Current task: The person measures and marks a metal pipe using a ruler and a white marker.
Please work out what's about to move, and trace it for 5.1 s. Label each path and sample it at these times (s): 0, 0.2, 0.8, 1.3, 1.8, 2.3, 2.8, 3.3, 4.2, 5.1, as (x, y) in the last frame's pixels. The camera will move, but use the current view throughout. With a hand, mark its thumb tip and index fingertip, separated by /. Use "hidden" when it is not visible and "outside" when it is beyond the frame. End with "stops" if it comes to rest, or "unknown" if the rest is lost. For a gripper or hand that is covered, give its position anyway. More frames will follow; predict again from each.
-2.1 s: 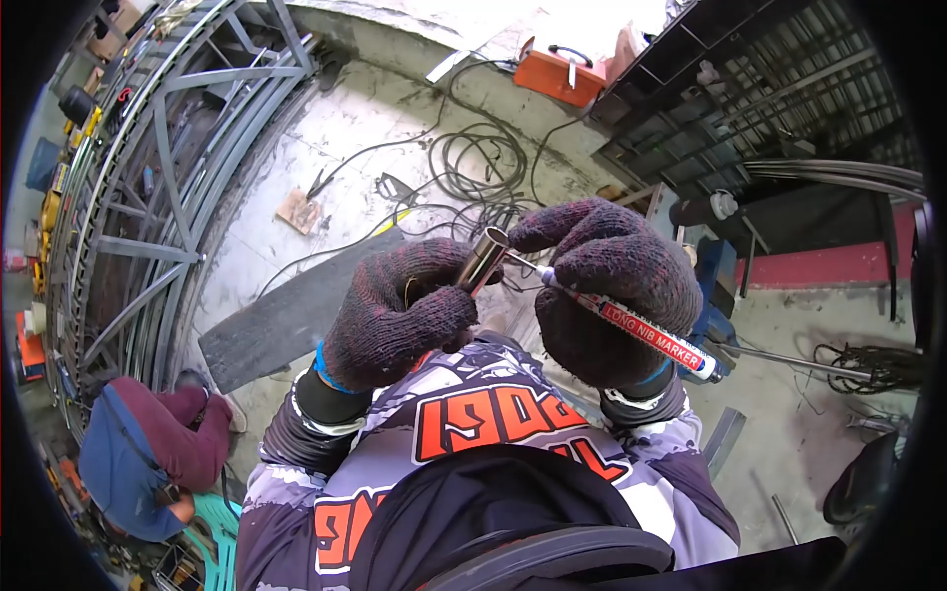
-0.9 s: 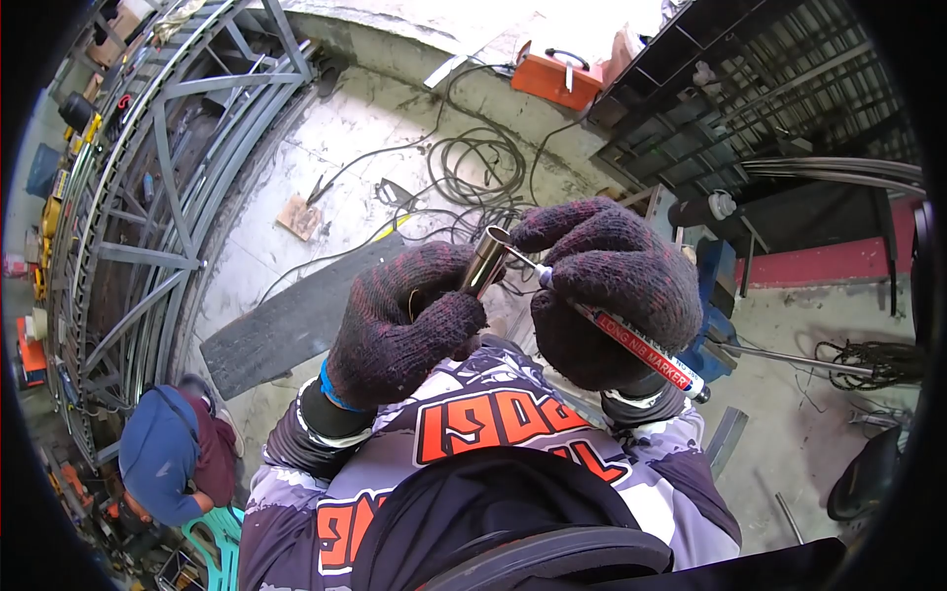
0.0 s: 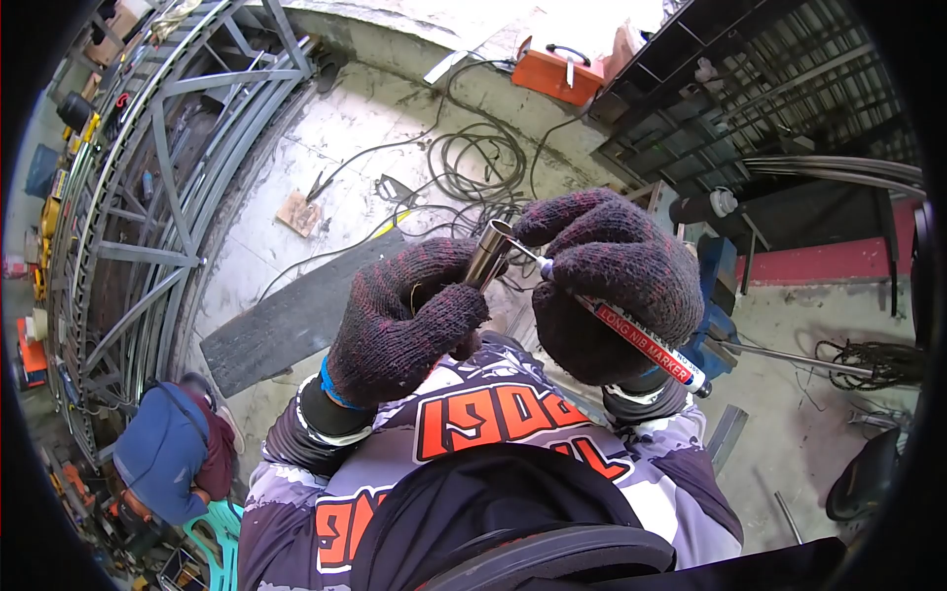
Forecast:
white and red long nib marker: (629, 327) (629, 325) (626, 313) (626, 306) (626, 302) (623, 305) (623, 311) (622, 314) (621, 320) (621, 326)
right hand: (532, 268)/(544, 258) (528, 268)/(541, 260) (511, 272)/(534, 262) (521, 257)/(538, 241) (525, 254)/(542, 242) (532, 254)/(543, 245) (528, 258)/(543, 253) (526, 270)/(542, 257) (533, 273)/(543, 267) (536, 273)/(544, 275)

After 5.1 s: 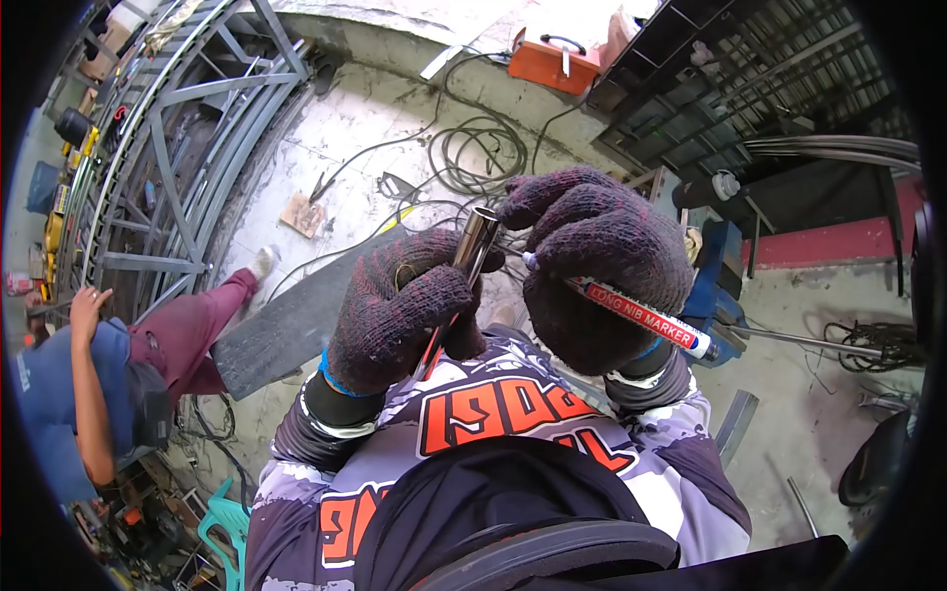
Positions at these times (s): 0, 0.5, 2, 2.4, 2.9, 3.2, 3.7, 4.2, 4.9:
short shiny metal pipe: (471, 253) (471, 253) (436, 227) (452, 217) (463, 214) (472, 217) (465, 212) (465, 228) (467, 228)
white and red long nib marker: (620, 303) (620, 305) (572, 256) (540, 280) (620, 260) (603, 258) (593, 241) (578, 269) (575, 266)
left hand: (464, 280)/(484, 262) (459, 280)/(484, 266) (464, 257)/(470, 221) (475, 242)/(477, 205) (484, 235)/(476, 217) (494, 241)/(484, 224) (491, 244)/(487, 219) (494, 260)/(494, 220) (497, 261)/(496, 218)
right hand: (531, 253)/(538, 254) (527, 260)/(536, 258) (523, 241)/(532, 209) (471, 281)/(485, 246) (565, 240)/(569, 212) (570, 246)/(561, 229) (533, 229)/(540, 226) (503, 259)/(529, 231) (502, 259)/(522, 231)

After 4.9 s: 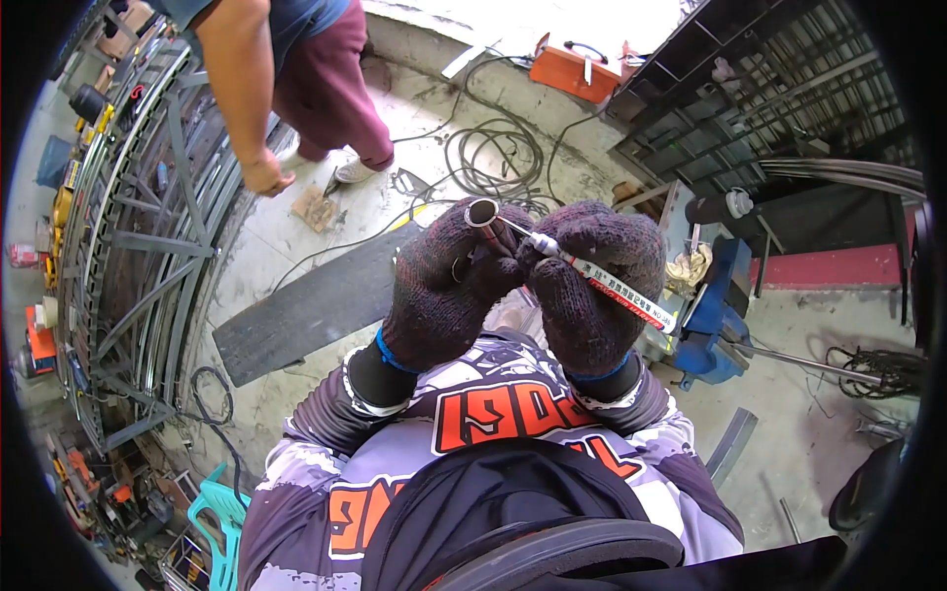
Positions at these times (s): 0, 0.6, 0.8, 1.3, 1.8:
right hand: (529, 266)/(550, 240) (536, 274)/(569, 240) (536, 271)/(571, 237) (536, 274)/(569, 241) (531, 271)/(564, 242)

